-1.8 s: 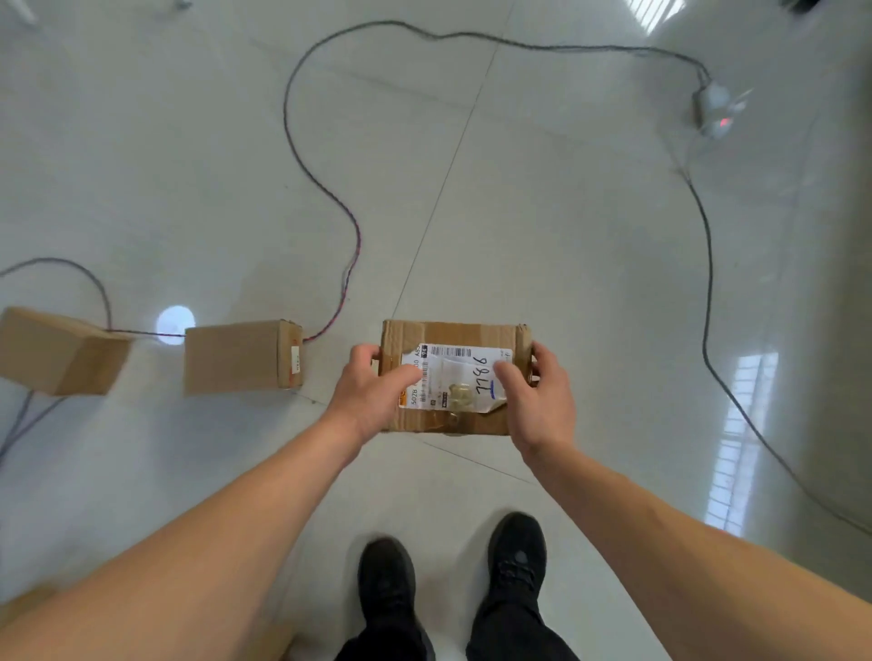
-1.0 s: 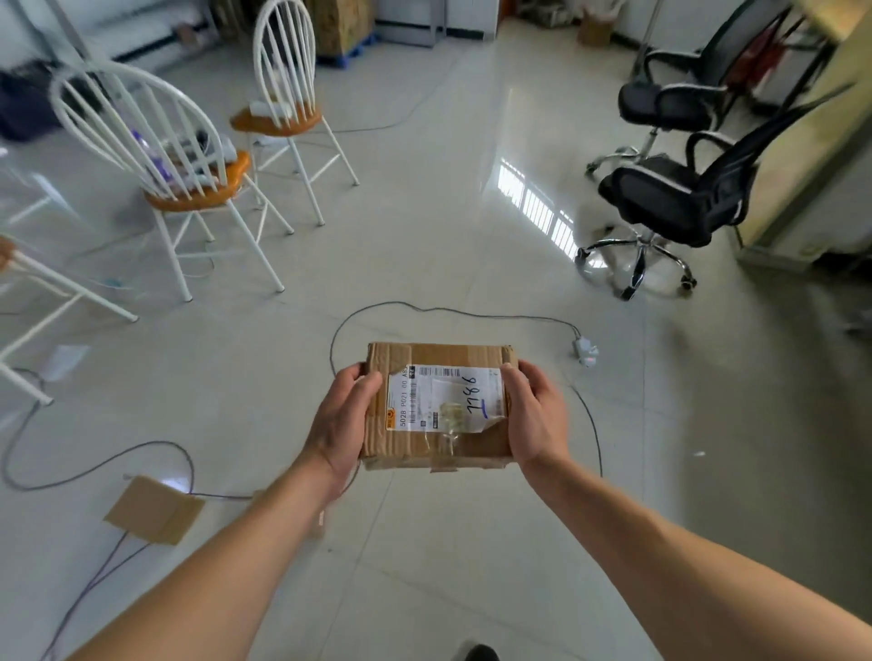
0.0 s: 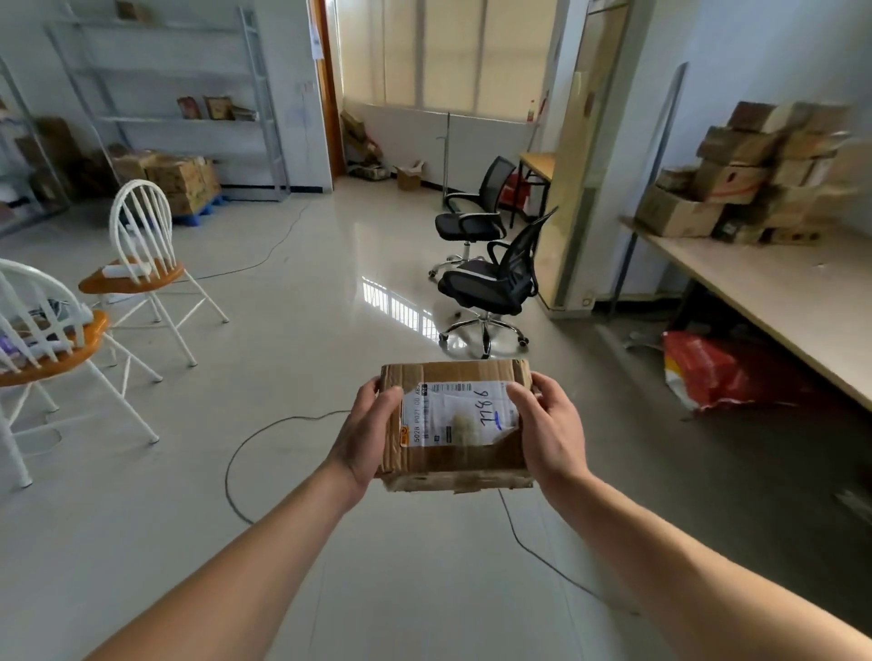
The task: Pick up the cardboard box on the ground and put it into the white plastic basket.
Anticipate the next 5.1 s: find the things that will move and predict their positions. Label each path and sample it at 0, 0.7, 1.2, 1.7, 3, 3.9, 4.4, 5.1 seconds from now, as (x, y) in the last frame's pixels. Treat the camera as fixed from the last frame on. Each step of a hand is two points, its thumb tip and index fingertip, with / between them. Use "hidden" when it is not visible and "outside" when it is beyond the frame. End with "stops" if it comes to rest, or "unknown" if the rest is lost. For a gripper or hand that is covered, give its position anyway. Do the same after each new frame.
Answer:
small taped cardboard box with handwritten label: (456, 423) outside outside hidden hidden hidden hidden hidden
left hand: (399, 389)/(407, 383) outside outside unknown
right hand: (505, 383)/(507, 376) outside outside unknown

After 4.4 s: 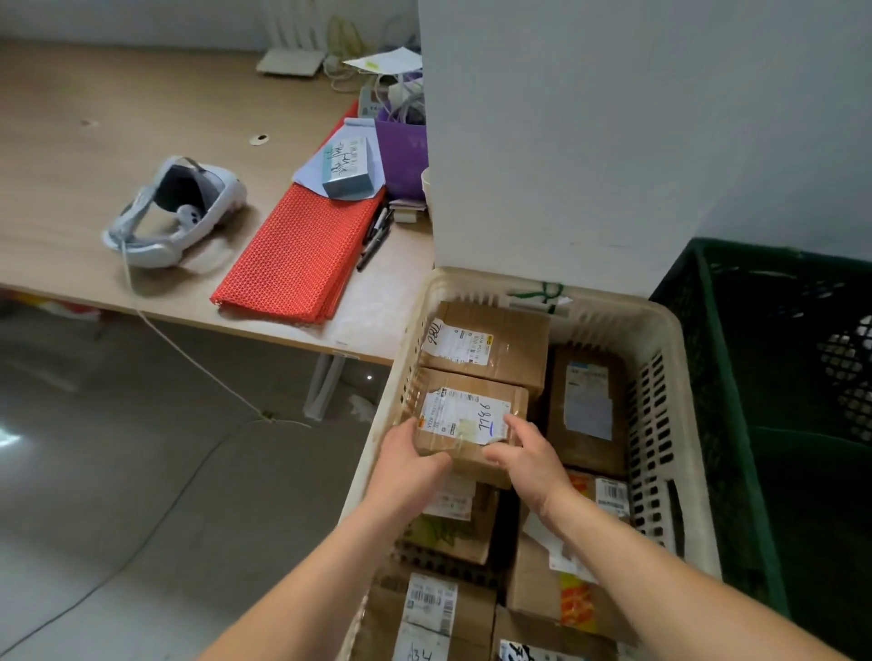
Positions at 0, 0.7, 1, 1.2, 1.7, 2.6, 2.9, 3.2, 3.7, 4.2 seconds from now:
left hand: (447, 459)/(433, 417) (43, 637)/(26, 524) outside unknown
right hand: (479, 447)/(500, 413) (84, 555)/(169, 410) outside unknown

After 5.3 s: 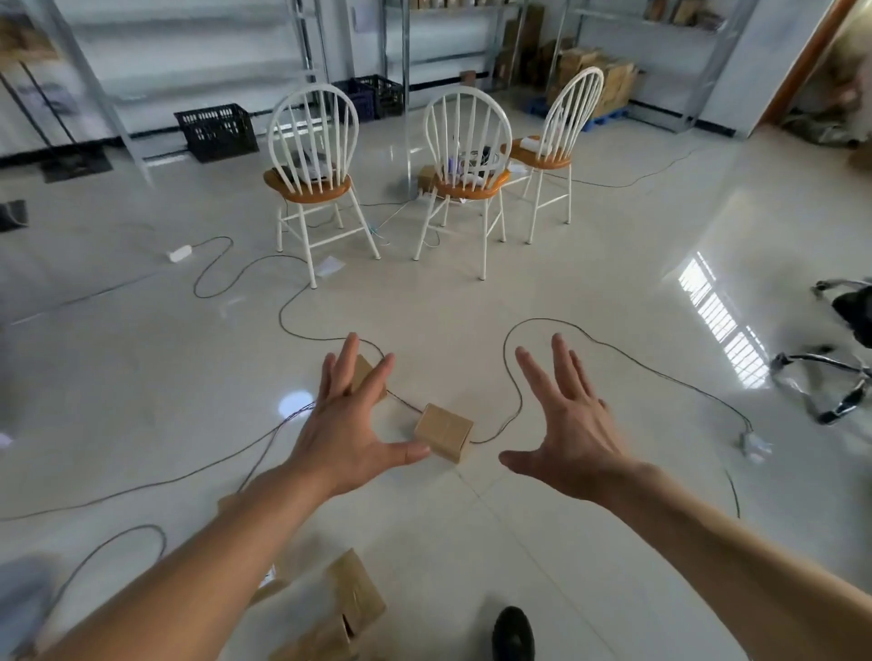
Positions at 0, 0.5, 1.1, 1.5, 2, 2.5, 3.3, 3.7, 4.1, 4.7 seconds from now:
cardboard box with red print and white shipping label: (444, 432) (444, 432) (444, 432) (444, 432) (444, 429) (440, 436) (441, 439) (441, 414) (447, 362) (479, 259)
left hand: (433, 449)/(390, 351) (470, 342)/(428, 274) (432, 326)/(414, 304) (428, 375)/(412, 369) (439, 400)/(424, 402) (419, 410)/(417, 429) (424, 423)/(429, 423) (421, 391)/(427, 400) (422, 331)/(425, 346) (439, 228)/(452, 243)
right hand: (500, 453)/(523, 340) (533, 330)/(536, 287) (494, 330)/(506, 325) (467, 382)/(478, 382) (461, 416)/(468, 422) (467, 417)/(460, 431) (457, 421)/(455, 427) (464, 391)/(460, 404) (477, 337)/(472, 353) (522, 234)/(512, 254)

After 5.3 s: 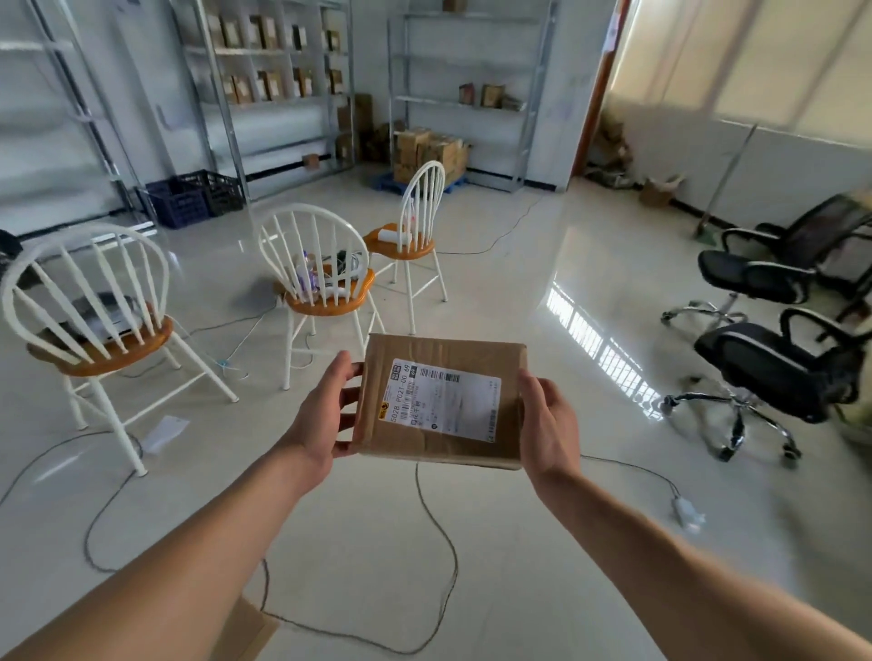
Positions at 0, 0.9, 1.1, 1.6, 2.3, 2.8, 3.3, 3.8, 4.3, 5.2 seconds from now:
cardboard box with red print and white shipping label: (441, 402) outside outside hidden hidden hidden hidden hidden hidden hidden
left hand: (343, 352)/(380, 366) outside outside unknown
right hand: (523, 371)/(507, 387) outside unknown

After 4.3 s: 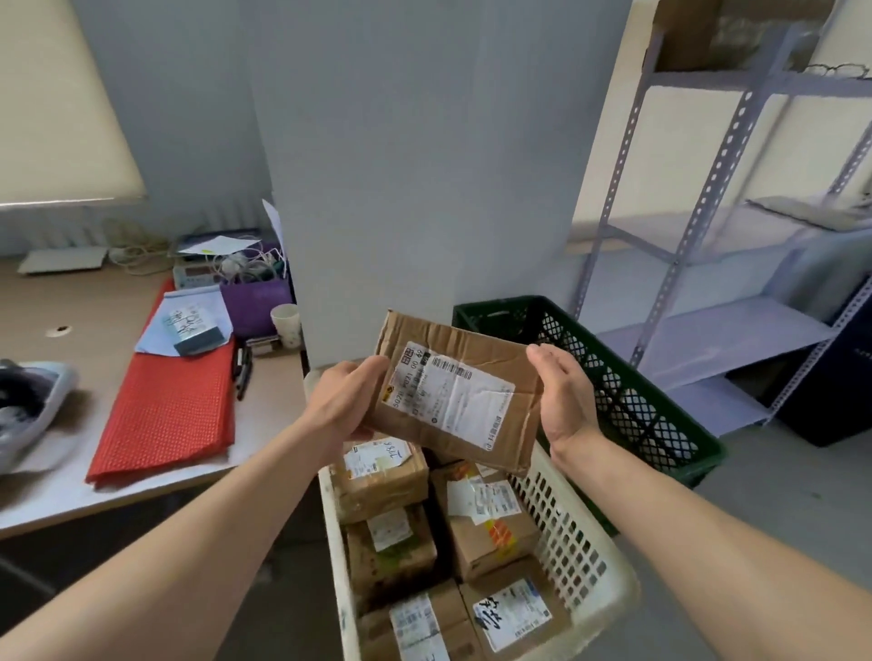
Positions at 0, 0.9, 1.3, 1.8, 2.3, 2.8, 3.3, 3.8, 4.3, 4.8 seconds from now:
cardboard box with red print and white shipping label: (454, 393) (457, 417) (455, 531) (443, 553) (438, 591) (420, 614) (412, 615) (424, 627) (424, 627) hidden
left hand: (389, 356)/(390, 376) (392, 388)/(384, 395) (406, 531)/(390, 543) (388, 528)/(386, 518) (400, 569)/(400, 531) (388, 615)/(396, 588) (385, 609)/(392, 586) (415, 532)/(389, 521) (344, 601)/(294, 616) unknown
right hand: (527, 341)/(519, 352) (477, 391)/(478, 418) (464, 507)/(484, 498) (452, 553)/(471, 555) (449, 602)/(463, 621) (454, 637)/(441, 616) (440, 633)/(433, 623) (409, 535)/(411, 495) (340, 558)/(311, 514) outside

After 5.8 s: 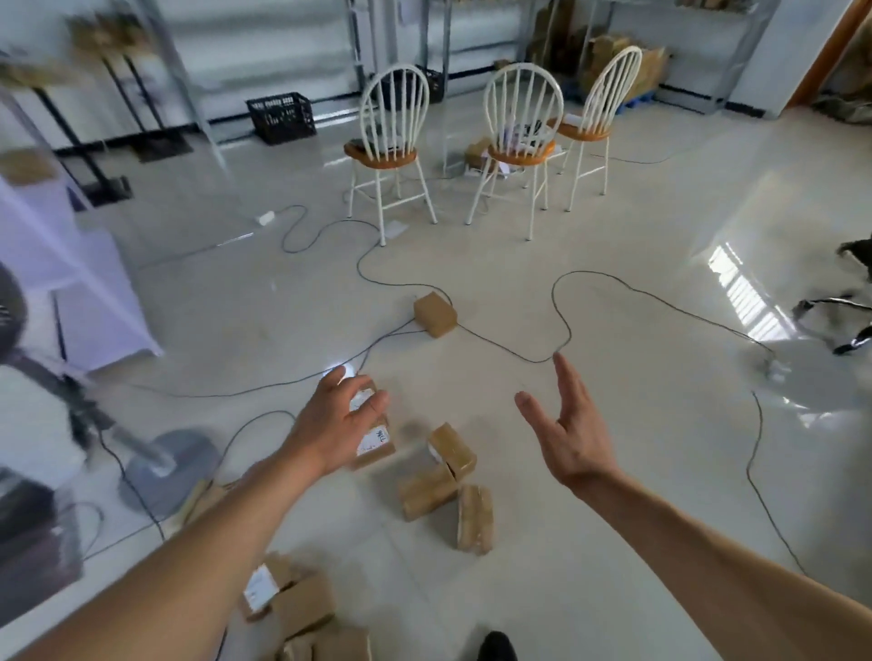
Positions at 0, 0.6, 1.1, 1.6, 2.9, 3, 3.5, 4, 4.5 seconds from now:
narrow taped cardboard box with QR code label: (474, 518) (474, 518) (474, 518) (474, 518) (478, 508) (479, 511) (481, 511) (491, 444) (502, 358)
left hand: (383, 392)/(369, 377) (317, 383)/(293, 387) (308, 341)/(292, 353) (318, 325)/(307, 339) (453, 512)/(459, 522) (451, 514)/(456, 520) (450, 502)/(467, 511) (456, 422)/(473, 436) (460, 334)/(476, 344)
right hand: (524, 394)/(556, 350) (450, 342)/(465, 306) (418, 294)/(438, 269) (410, 295)/(432, 280) (493, 477)/(498, 492) (496, 484)/(498, 499) (491, 477)/(490, 492) (519, 415)/(514, 431) (542, 331)/(538, 346)

